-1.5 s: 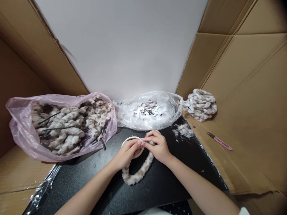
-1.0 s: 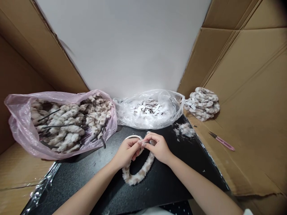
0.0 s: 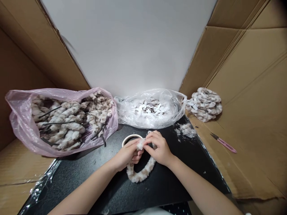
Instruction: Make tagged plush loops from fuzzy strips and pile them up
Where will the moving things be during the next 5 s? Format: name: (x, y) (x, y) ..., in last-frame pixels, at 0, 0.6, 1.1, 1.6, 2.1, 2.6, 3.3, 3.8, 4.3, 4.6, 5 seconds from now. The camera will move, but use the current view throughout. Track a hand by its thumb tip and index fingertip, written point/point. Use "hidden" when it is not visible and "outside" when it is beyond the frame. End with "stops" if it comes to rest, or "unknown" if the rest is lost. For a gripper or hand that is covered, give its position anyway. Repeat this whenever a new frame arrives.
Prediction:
white and brown fuzzy strip: (140, 176) (140, 168) (139, 163) (140, 162) (143, 162) (144, 160) (143, 159) stops
roll of white tape: (133, 145) (133, 145) (137, 143) (142, 140) (142, 140) (139, 140) (139, 140) (137, 139) (138, 141) (136, 141) (135, 140)
piece of white tape: hidden hidden hidden hidden hidden hidden (149, 146) (157, 147) (151, 143) (148, 140) (147, 144)
left hand: (144, 139)/(142, 147) (133, 130)/(136, 130) (130, 130)/(134, 125) (141, 146)/(140, 148) (141, 150)/(142, 152) (139, 146)/(139, 149) (141, 146)/(140, 148) (139, 143)/(137, 147) (140, 145)/(137, 151) (139, 143)/(136, 149) (140, 140)/(135, 148)
right hand: (144, 144)/(144, 147) (146, 143)/(144, 143) (142, 148)/(139, 147) (144, 143)/(144, 138) (147, 141)/(152, 137) (155, 139)/(159, 144) (153, 146)/(158, 151) (172, 149)/(178, 157) (148, 147)/(149, 137) (150, 143)/(147, 139) (155, 146)/(155, 149)

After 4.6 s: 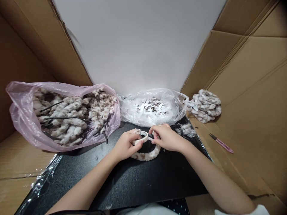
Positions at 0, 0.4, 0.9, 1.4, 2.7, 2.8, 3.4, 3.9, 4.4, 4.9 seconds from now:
white and brown fuzzy strip: (145, 156) (145, 155) (145, 158) (135, 139) (135, 167) (135, 167) (137, 166) (140, 165) stops
roll of white tape: (140, 138) (139, 137) (137, 135) (129, 130) stops
piece of white tape: (151, 139) (150, 142) (153, 149) (176, 141) (159, 128) (159, 128) (155, 137) (150, 139) (150, 139) (158, 154)
left hand: (142, 140)/(139, 146) (143, 138)/(138, 145) (141, 134)/(135, 144) (137, 132)/(131, 139) (154, 141)/(152, 142) (155, 142)/(152, 142) (150, 137)/(148, 139) (153, 138)/(151, 139) (154, 140)/(151, 140) (152, 138)/(150, 141)
right hand: (153, 141)/(150, 137) (158, 144)/(157, 147) (166, 162)/(164, 163) (178, 149)/(179, 149) (154, 145)/(159, 126) (154, 145)/(160, 127) (158, 142)/(158, 145) (152, 142)/(154, 149) (153, 140)/(159, 150) (150, 145)/(152, 150)

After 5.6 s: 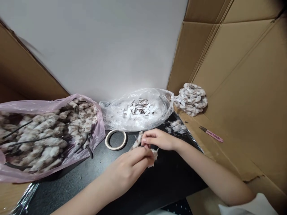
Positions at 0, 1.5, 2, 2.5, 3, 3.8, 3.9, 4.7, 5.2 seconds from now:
white and brown fuzzy strip: (136, 145) (127, 182) (127, 182) (126, 184) (125, 185) (124, 183) (125, 183) (128, 151) (124, 149)
piece of white tape: hidden (138, 141) (138, 144) (146, 164) (147, 174) (139, 164) (134, 162) (138, 177) (141, 180)
left hand: (148, 165)/(158, 167) (139, 154)/(137, 155) (140, 151)/(136, 155) (144, 155)/(141, 166) (143, 156)/(139, 167) (141, 154)/(137, 166) (140, 154)/(139, 162) (140, 160)/(137, 172) (140, 167)/(145, 162)
right hand: (140, 143)/(143, 150) (136, 146)/(137, 152) (137, 151)/(140, 156) (146, 161)/(143, 167) (148, 165)/(142, 168) (145, 157)/(139, 153) (143, 162)/(139, 159) (145, 171)/(144, 176) (137, 155)/(141, 161)

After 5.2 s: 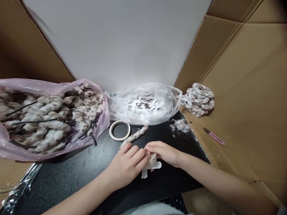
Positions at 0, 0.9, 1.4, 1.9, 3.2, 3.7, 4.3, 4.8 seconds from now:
white and brown fuzzy strip: (129, 140) (124, 154) (124, 149) (130, 141) (127, 141) (123, 151) stops
piece of white tape: (145, 172) (142, 166) (139, 155) (139, 147) (143, 145) (143, 160) (144, 165) (142, 168)
left hand: (145, 159)/(149, 155) (143, 186)/(152, 183) (143, 172)/(148, 173) (143, 157)/(143, 159) (144, 153)/(142, 158) (144, 157)/(137, 169) (144, 158)/(137, 168) (145, 158)/(134, 167)
right hand: (143, 147)/(145, 154) (146, 164)/(148, 168) (139, 161)/(142, 162) (141, 151)/(143, 155) (140, 150)/(141, 154) (140, 162)/(141, 164) (142, 164)/(142, 166) (143, 158)/(142, 158)

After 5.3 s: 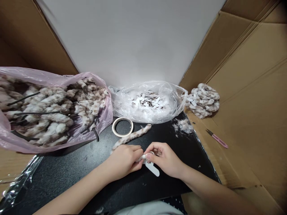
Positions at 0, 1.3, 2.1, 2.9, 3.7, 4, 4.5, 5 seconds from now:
white and brown fuzzy strip: (123, 141) (131, 140) (130, 139) (132, 148) (141, 162) (141, 164) (140, 170) (140, 172)
piece of white tape: (144, 157) (144, 150) hidden hidden hidden hidden hidden hidden
left hand: (140, 158)/(137, 162) (143, 157)/(145, 154) (140, 153)/(141, 154) (115, 133)/(106, 137) (142, 133)/(140, 133) (146, 137)/(142, 138) (146, 140)/(142, 134) (147, 141)/(147, 139)
right hand: (144, 156)/(145, 157) (143, 152)/(147, 152) (146, 143)/(148, 143) (168, 112)/(168, 117) (149, 137)/(156, 146) (148, 140)/(156, 148) (147, 142)/(151, 150) (146, 141)/(144, 147)

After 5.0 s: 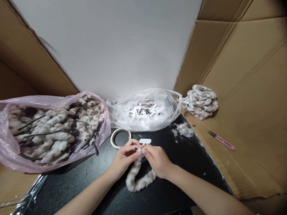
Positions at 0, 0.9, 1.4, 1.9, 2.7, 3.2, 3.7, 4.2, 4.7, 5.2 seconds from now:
white and brown fuzzy strip: (137, 185) (133, 206) (139, 191) (141, 189) (136, 185) outside outside outside outside outside
left hand: (142, 151)/(143, 149) (137, 151)/(138, 154) (138, 153)/(139, 151) (138, 155)/(144, 151) (134, 157)/(144, 160) outside outside outside outside outside
right hand: (143, 151)/(142, 158) (143, 163)/(143, 144) (145, 153)/(141, 154) (147, 151)/(142, 152) (145, 155)/(148, 155) (130, 187)/(121, 169) (134, 160)/(135, 138) (165, 147)/(166, 133) (182, 127)/(184, 127) (161, 164)/(159, 142)

